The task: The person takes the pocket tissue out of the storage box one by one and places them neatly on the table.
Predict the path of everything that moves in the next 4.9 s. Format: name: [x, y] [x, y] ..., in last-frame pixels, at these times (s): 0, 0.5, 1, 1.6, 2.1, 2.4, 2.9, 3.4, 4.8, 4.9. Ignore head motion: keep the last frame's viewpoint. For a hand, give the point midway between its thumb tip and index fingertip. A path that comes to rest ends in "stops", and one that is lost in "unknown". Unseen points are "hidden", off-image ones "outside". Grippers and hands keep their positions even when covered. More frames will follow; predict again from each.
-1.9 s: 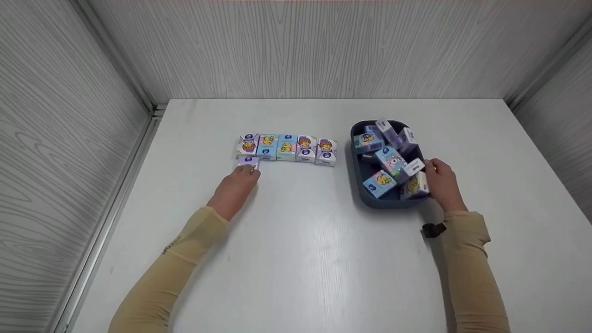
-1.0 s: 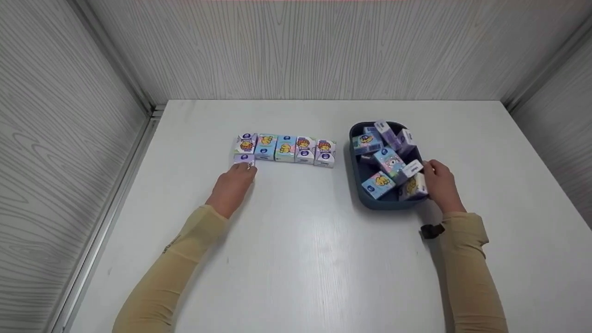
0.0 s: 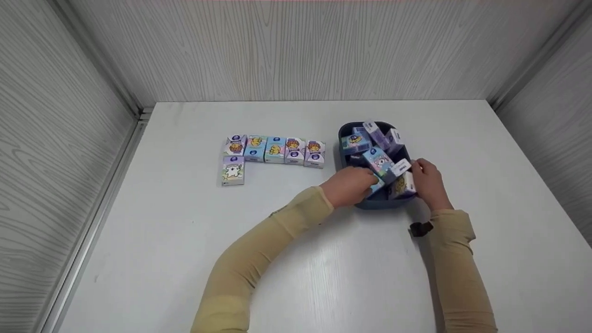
blue tissue pack with yellow duck: [372, 184] [372, 182] [373, 175] [371, 165] [334, 165] [298, 174] [265, 183] [256, 177] [253, 170] [253, 169]
left hand: [368, 184] [370, 181] [370, 183] [372, 171] [334, 168] [300, 176] [269, 186] [262, 180] [262, 169] [268, 168]

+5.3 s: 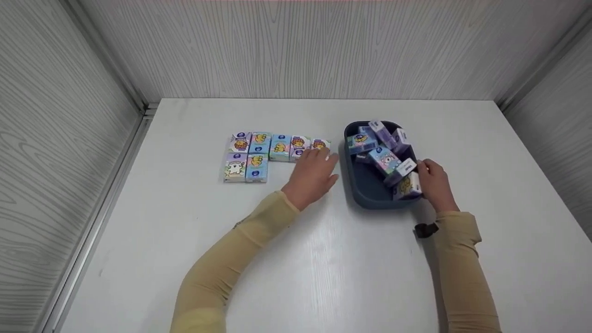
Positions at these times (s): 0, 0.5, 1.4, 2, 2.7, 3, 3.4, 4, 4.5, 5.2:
purple tissue pack with yellow character: [407, 186] [410, 185] [403, 185] [399, 187] [362, 163] [324, 166] [296, 174] [286, 184] [278, 170] [277, 167]
left hand: [333, 163] [403, 181] [400, 182] [404, 182] [361, 157] [322, 165] [300, 178] [294, 191] [286, 173] [288, 170]

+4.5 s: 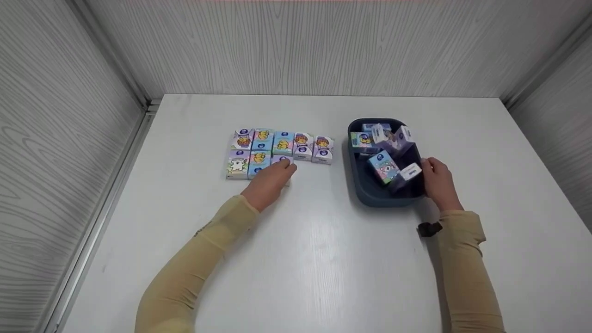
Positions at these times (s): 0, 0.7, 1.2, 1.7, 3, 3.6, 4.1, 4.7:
purple tissue pack with white cat: [405, 177] [405, 177] [405, 177] [408, 176] [403, 182] [369, 172] [311, 188] [307, 182]
left hand: [289, 170] [290, 167] [350, 167] [398, 167] [402, 175] [374, 164] [316, 188] [310, 190]

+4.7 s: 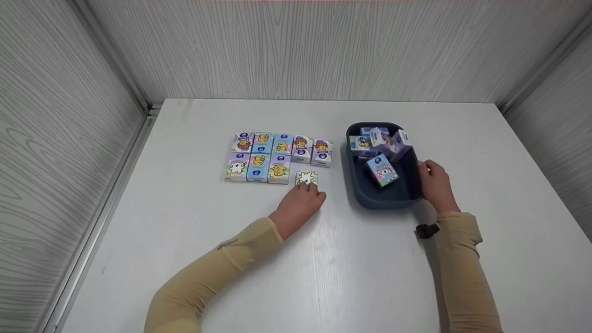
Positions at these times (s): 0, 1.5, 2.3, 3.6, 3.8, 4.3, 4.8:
purple tissue pack with white cat: [306, 184] [300, 169] stops
purple tissue pack with hatted character: [381, 142] [381, 142] [384, 140] [379, 136] [373, 134] [334, 159] [321, 190]
left hand: [309, 192] [315, 174] [377, 131] [372, 138] [363, 136] [327, 167] [320, 193]

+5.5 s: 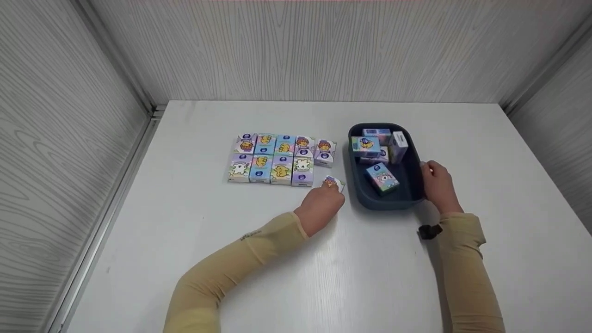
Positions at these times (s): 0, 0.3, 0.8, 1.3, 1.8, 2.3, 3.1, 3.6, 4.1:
purple tissue pack with hatted character: [330, 189] [331, 178] [325, 172] stops
blue tissue pack with yellow character: [365, 145] [365, 145] [365, 145] [365, 145] [365, 145] [368, 145] [371, 148] [376, 149] [384, 143]
left hand: [329, 195] [333, 182] [328, 173] [325, 174] [340, 160] [361, 140] [364, 140] [369, 142] [377, 139]

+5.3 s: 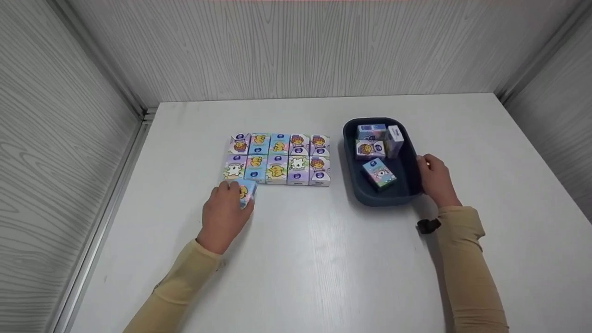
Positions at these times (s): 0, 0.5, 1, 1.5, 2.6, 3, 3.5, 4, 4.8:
blue tissue pack with pink and white character: [379, 173] [379, 173] [379, 173] [379, 173] [381, 174] [380, 174] [386, 161] [326, 192] [264, 205]
left hand: [243, 190] [234, 193] [236, 189] [308, 171] [378, 173] [376, 171] [379, 160] [324, 192] [267, 207]

